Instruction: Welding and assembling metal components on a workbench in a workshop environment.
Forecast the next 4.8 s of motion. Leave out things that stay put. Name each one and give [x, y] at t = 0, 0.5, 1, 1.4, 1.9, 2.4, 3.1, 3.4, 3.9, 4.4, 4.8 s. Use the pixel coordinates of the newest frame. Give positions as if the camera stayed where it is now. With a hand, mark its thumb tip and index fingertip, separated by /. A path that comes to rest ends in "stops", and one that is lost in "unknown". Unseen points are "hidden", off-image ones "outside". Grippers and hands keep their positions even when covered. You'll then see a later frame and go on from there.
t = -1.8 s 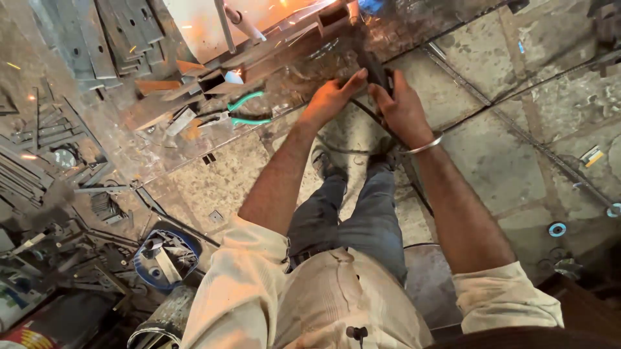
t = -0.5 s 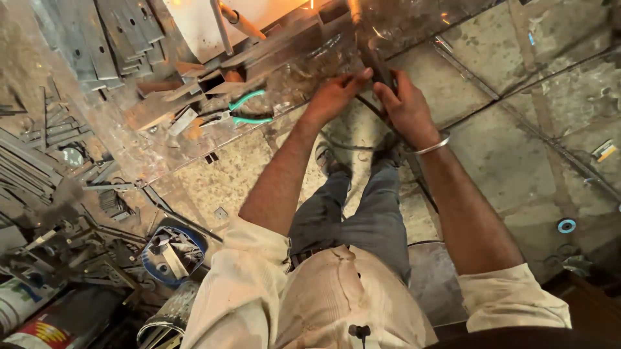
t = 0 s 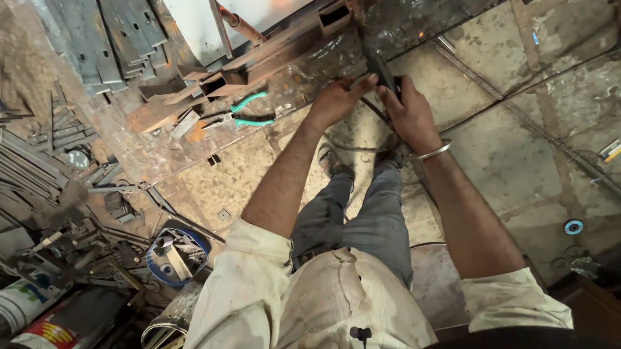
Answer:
black MIG welding torch: [380, 70] [378, 67] [379, 67] [379, 66] [381, 66] [381, 65] [383, 67] [384, 67] [422, 75] [488, 122] [532, 132]
left hand: [373, 82]/[352, 79] [372, 75]/[365, 86] [373, 76]/[367, 82] [375, 76]/[371, 85] [375, 76]/[365, 85] [376, 76]/[366, 88] [377, 77]/[361, 93] [379, 77]/[365, 88] [374, 79]/[366, 87] [366, 98]/[352, 85] [335, 148]/[326, 132]
right hand: [381, 88]/[391, 90] [378, 84]/[387, 85] [379, 84]/[386, 86] [380, 84]/[387, 87] [380, 82]/[388, 85] [380, 83]/[389, 84] [383, 83]/[391, 86] [385, 83]/[392, 84] [416, 91]/[417, 87] [479, 136]/[469, 133] [531, 150]/[506, 130]

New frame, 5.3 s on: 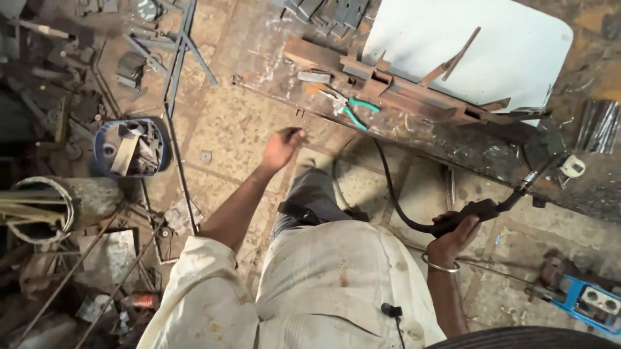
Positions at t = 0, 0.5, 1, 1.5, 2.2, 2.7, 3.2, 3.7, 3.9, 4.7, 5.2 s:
black MIG welding torch: [482, 210] [511, 223] [505, 118] [455, 40] outside outside outside outside outside stops
short steel rod: hidden hidden hidden hidden [531, 218] [449, 233] [308, 116] outside outside [346, 38] [349, 50]
left hand: [305, 135]/[301, 132] [391, 138]/[393, 137] [453, 155]/[444, 153] [441, 120]/[422, 131] [375, 14]/[354, 27] outside [282, 125]/[296, 114] outside/[263, 10] outside [347, 39]/[357, 45] [340, 54]/[354, 53]
right hand: [477, 216]/[469, 208] [512, 232]/[493, 217] [557, 158]/[546, 163] [569, 134]/[572, 141] [520, 225]/[520, 230] [441, 238]/[444, 234] [302, 112]/[310, 117] [345, 96]/[350, 99] [370, 113]/[372, 115] [296, 107]/[305, 113] [300, 72]/[310, 63]

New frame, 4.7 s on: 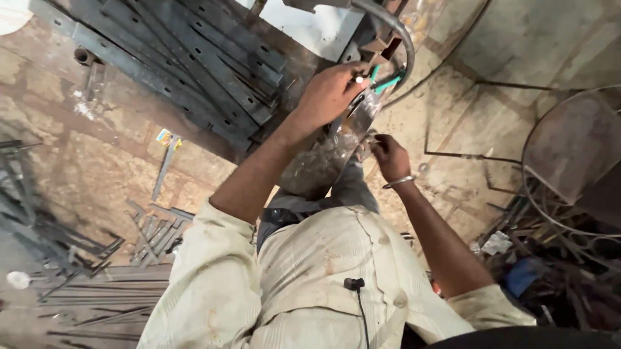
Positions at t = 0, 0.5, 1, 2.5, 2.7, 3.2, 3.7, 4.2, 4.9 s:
black MIG welding torch: [315, 4] [315, 4] [315, 4] [315, 4] [315, 4] [315, 4] outside outside [440, 175]
small flat steel piece: [336, 126] [334, 117] [347, 110] [381, 69] [376, 70] [367, 72] [362, 68] [368, 61] [359, 53]
left hand: [366, 81]/[365, 66] [366, 89]/[356, 69] [367, 81]/[354, 76] [360, 90]/[355, 72] [363, 93]/[354, 73] [364, 93]/[357, 73] [357, 90]/[343, 76] [359, 85]/[345, 73] [363, 77]/[350, 59]
right hand: [375, 144]/[380, 133] [339, 133]/[330, 119] [345, 135]/[338, 129] [376, 67]/[407, 65] [370, 76]/[400, 73] [373, 83]/[385, 67] [347, 16]/outside outside [441, 184]/[422, 163]

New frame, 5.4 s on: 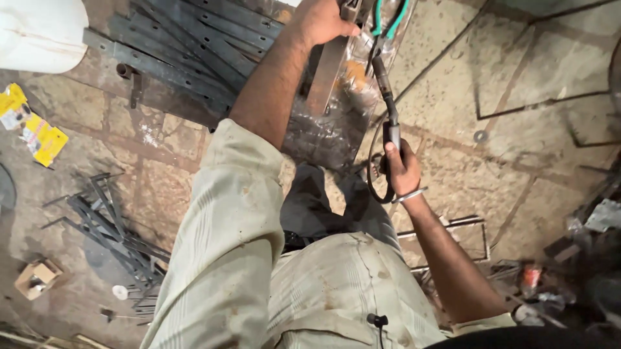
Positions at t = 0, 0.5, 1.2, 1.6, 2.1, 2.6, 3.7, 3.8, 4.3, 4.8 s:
black MIG welding torch: [391, 134] [352, 115] [343, 95] [343, 94] [343, 93] [342, 94] [381, 140] [385, 136] [310, 112] [298, 78]
small flat steel piece: [351, 12] hidden hidden [351, 13] [349, 12] [349, 11] [340, 3] [336, 9] outside outside
left hand: [356, 34]/[348, 7] [358, 34]/[351, 17] [360, 34]/[352, 16] [359, 34]/[351, 15] [356, 38]/[354, 13] [356, 39]/[355, 19] [346, 33]/[334, 15] [345, 40]/[334, 22] [297, 54]/[312, 70] [305, 67]/[324, 87]
right hand: [391, 143]/[387, 143] [358, 121]/[347, 132] [350, 101]/[335, 113] [349, 99]/[335, 112] [348, 98]/[337, 112] [348, 98]/[336, 112] [398, 160]/[389, 144] [392, 162]/[391, 145] [310, 138]/[332, 126] [290, 98]/[315, 93]

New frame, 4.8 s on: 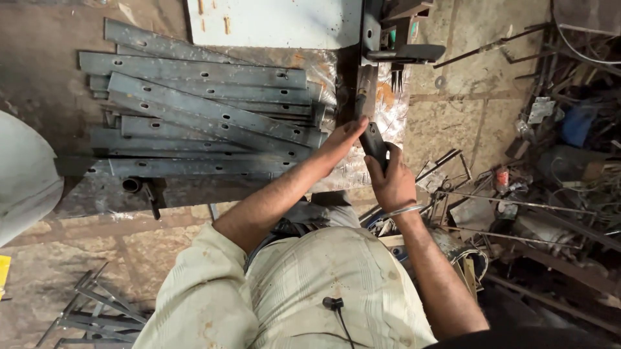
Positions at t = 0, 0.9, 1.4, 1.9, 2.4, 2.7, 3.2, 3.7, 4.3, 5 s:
black MIG welding torch: [372, 139] [366, 127] [367, 125] [367, 127] [366, 122] [365, 131] [370, 124] [370, 123] [372, 123] [386, 125]
left hand: [364, 121]/[368, 124] [360, 108]/[371, 121] [362, 106]/[365, 117] [362, 111]/[366, 131] [363, 106]/[371, 114] [359, 117]/[368, 129] [361, 109]/[371, 117] [359, 105]/[366, 111] [364, 106]/[375, 121] [381, 113]/[386, 133]
right hand: [368, 159]/[387, 144] [359, 144]/[380, 132] [362, 143]/[381, 133] [362, 141]/[382, 132] [363, 141]/[382, 131] [363, 149]/[379, 135] [364, 141]/[381, 133] [364, 141]/[381, 133] [369, 142]/[384, 132] [384, 140]/[397, 131]

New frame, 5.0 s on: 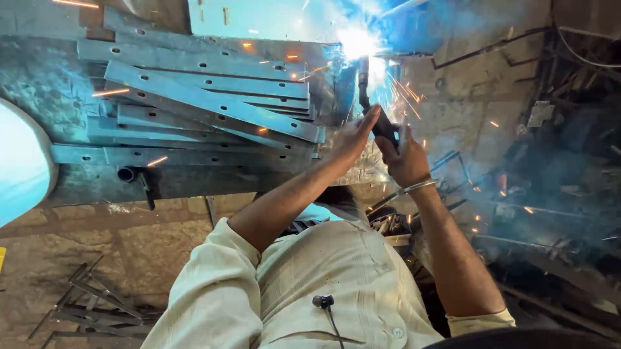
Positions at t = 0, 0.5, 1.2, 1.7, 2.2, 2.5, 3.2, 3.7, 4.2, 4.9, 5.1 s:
black MIG welding torch: [380, 122] [386, 123] [392, 117] [395, 117] [398, 114] [399, 115] [402, 113] [404, 113] [403, 112] [411, 108] [417, 103]
left hand: [375, 109]/[381, 130] [379, 113]/[378, 130] [391, 115]/[391, 125] [394, 115]/[391, 127] [398, 113]/[391, 123] [401, 113]/[398, 120] [403, 115]/[400, 118] [404, 114]/[403, 119] [406, 115]/[404, 116] [410, 111]/[409, 114] [417, 104]/[415, 110]
right hand: [378, 137]/[392, 129] [383, 138]/[398, 124] [396, 134]/[405, 122] [403, 132]/[407, 121] [405, 129]/[412, 119] [406, 129]/[412, 119] [409, 128]/[413, 115] [410, 125]/[414, 112] [410, 125]/[413, 110] [421, 124]/[422, 108] [428, 118]/[429, 103]

